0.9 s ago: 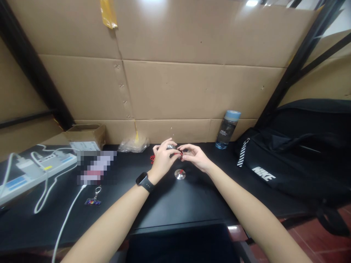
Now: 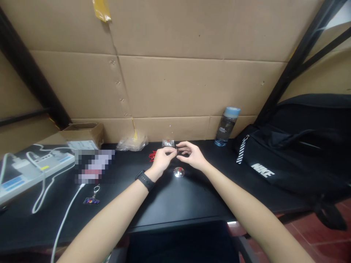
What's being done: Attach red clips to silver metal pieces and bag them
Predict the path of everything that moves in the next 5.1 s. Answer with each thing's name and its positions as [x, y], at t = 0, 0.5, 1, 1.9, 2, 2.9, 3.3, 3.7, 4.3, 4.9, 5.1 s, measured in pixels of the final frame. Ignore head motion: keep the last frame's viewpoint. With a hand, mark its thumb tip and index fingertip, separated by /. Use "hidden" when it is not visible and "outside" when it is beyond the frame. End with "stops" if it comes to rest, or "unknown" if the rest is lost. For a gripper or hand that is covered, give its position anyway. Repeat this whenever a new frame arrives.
round silver metal piece: [178, 150] [177, 151] [178, 151] [177, 151] [177, 151] [176, 152] [178, 151] [179, 149] [180, 151] [181, 152] [183, 156]
left hand: [177, 152]/[178, 152] [177, 154]/[178, 152] [177, 153]/[179, 152] [178, 152]/[173, 149] [177, 152]/[174, 150] [176, 154]/[173, 150] [177, 148]/[176, 146] [179, 153]/[176, 144] [180, 160]/[182, 150] [176, 158]/[178, 150] [175, 159]/[181, 155]
right hand: [178, 158]/[178, 147] [178, 158]/[178, 147] [179, 157]/[178, 147] [178, 158]/[178, 147] [178, 158]/[179, 147] [177, 160]/[177, 148] [180, 157]/[177, 146] [181, 153]/[179, 147] [180, 153]/[180, 154] [185, 150]/[185, 151] [186, 153]/[187, 155]

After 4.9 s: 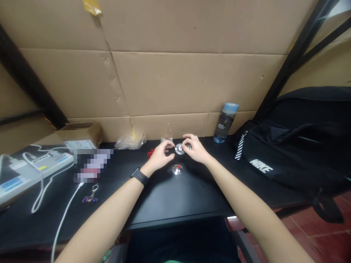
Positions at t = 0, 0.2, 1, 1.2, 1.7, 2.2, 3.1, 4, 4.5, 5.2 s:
round silver metal piece: [179, 149] [181, 154] [181, 159] [182, 160] [179, 147] [175, 145] [176, 144] [174, 144] [174, 146] [177, 145]
round silver metal piece with red clip: [177, 169] [177, 169] [178, 170] [178, 170] [170, 145] [173, 146] [174, 144] [173, 144] [173, 146] [176, 145]
left hand: [174, 155]/[176, 147] [173, 156]/[179, 153] [182, 171]/[181, 168] [180, 168]/[181, 169] [172, 146]/[171, 146] [174, 145]/[174, 144] [174, 143]/[173, 142] [174, 144]/[172, 143] [170, 143]/[170, 145] [139, 141]/[138, 137]
right hand: [183, 147]/[183, 149] [184, 150]/[185, 152] [184, 157]/[183, 156] [183, 158]/[182, 158] [183, 147]/[182, 148] [177, 146]/[178, 147] [177, 145]/[178, 144] [175, 150]/[174, 139] stops

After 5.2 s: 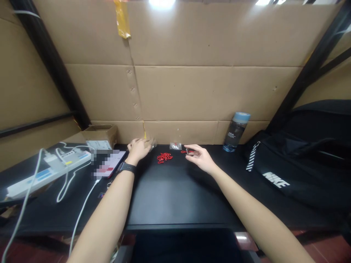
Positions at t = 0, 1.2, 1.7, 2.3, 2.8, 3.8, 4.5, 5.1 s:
round silver metal piece: [187, 151] [196, 147] [195, 148] [186, 169] [185, 168] [186, 173] stops
round silver metal piece with red clip: [186, 151] [195, 147] [194, 148] hidden hidden hidden hidden hidden
small red clip: [190, 152] [198, 148] [199, 150] [189, 165] [188, 165] [188, 171] stops
small clear plastic bag: hidden [188, 161] [184, 159] [181, 156] [183, 158] [184, 164] stops
small clear plastic bag: hidden hidden [183, 154] [181, 151] [182, 153] [145, 128] [137, 138] [135, 140]
left hand: [150, 145]/[149, 141] [181, 168]/[196, 159] [173, 153]/[179, 145] [176, 149]/[179, 145] [177, 149]/[180, 148] [137, 136]/[142, 125] [135, 140]/[125, 128] [131, 143]/[127, 135]
right hand: [186, 157]/[184, 147] [194, 152]/[194, 142] [194, 153]/[193, 144] [188, 175]/[179, 166] [187, 175]/[178, 167] [189, 180]/[180, 172] stops

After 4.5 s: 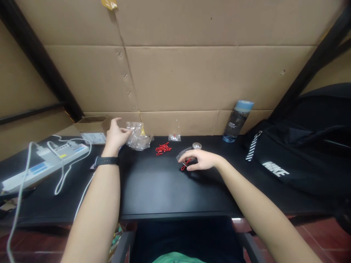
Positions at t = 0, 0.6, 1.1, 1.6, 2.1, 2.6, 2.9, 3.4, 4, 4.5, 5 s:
round silver metal piece: [185, 164] [185, 164] [185, 165] [185, 165] [185, 165] [186, 166] [186, 166] [189, 153] [195, 149] [195, 155] [191, 158]
small red clip: [188, 162] [187, 161] [187, 162] [187, 162] [187, 162] [188, 163] [188, 163] [193, 150] [196, 152] [198, 154] [195, 156]
small clear plastic bag: [184, 154] [183, 155] [183, 155] [184, 154] [183, 154] [183, 154] [183, 154] [187, 153] [191, 151] [186, 151] [184, 158]
small clear plastic bag: [134, 130] [132, 131] [138, 139] [139, 141] hidden hidden hidden hidden hidden hidden hidden
left hand: [132, 131]/[121, 119] [128, 135]/[123, 127] [133, 135]/[129, 135] [136, 142]/[134, 132] [139, 150]/[143, 138] [141, 145]/[143, 136] [149, 140]/[150, 129] [184, 157]/[184, 143] [185, 156]/[191, 154] [183, 161]/[191, 158] [183, 162]/[184, 158]
right hand: [188, 171]/[179, 163] [188, 171]/[179, 163] [188, 171]/[179, 163] [188, 172]/[179, 163] [188, 175]/[180, 165] [190, 174]/[181, 165] [189, 174]/[180, 165] [193, 158]/[186, 148] [199, 154]/[191, 148] [198, 161]/[190, 155] [195, 167]/[186, 159]

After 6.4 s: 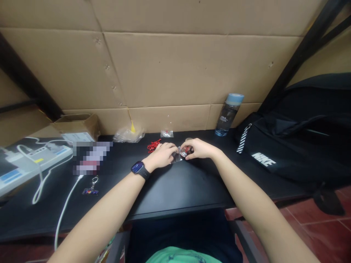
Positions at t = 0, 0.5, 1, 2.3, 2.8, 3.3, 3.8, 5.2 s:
round silver metal piece: [183, 152] [183, 152] [183, 153] [179, 153] [176, 154] [176, 150] [175, 146] [179, 144]
small red clip: [188, 150] [188, 150] hidden hidden hidden hidden hidden [179, 146]
small clear plastic bag: [176, 157] [174, 160] [174, 164] [170, 164] [168, 165] [169, 165] [171, 159] [174, 153]
left hand: [172, 156]/[180, 153] [174, 154]/[178, 153] [175, 157]/[177, 154] [174, 157]/[173, 142] [173, 158]/[173, 140] [176, 155]/[175, 139] [177, 151]/[174, 138] [176, 142]/[170, 135]
right hand: [187, 160]/[181, 151] [187, 160]/[182, 153] [186, 159]/[182, 152] [181, 162]/[175, 145] [178, 162]/[171, 147] [179, 158]/[170, 147] [177, 148]/[176, 143] [186, 142]/[184, 135]

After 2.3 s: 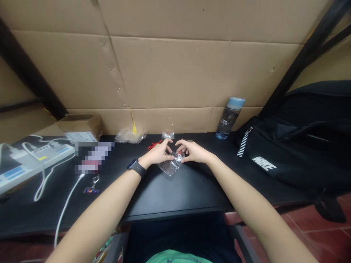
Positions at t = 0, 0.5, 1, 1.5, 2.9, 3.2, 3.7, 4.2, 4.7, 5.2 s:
round silver metal piece: [180, 155] [177, 155] [177, 152] [176, 147] [180, 145] [179, 144] [175, 146] [174, 150] [175, 152] [177, 149]
small clear plastic bag: [171, 166] [168, 166] [170, 166] [171, 160] [175, 154] [174, 150] [173, 150] [173, 151] [174, 153] [176, 152]
left hand: [174, 159]/[174, 143] [174, 160]/[174, 141] [177, 157]/[176, 141] [178, 152]/[175, 140] [177, 144]/[172, 137] [175, 141]/[170, 136] [174, 139]/[168, 136] [175, 141]/[169, 138] [177, 148]/[174, 138] [175, 157]/[176, 145]
right hand: [181, 164]/[176, 147] [179, 164]/[172, 148] [179, 159]/[171, 148] [178, 150]/[177, 145] [187, 144]/[186, 137] [186, 144]/[186, 142] [180, 149]/[178, 143] [180, 150]/[176, 147] [181, 151]/[179, 150] [181, 151]/[181, 151]

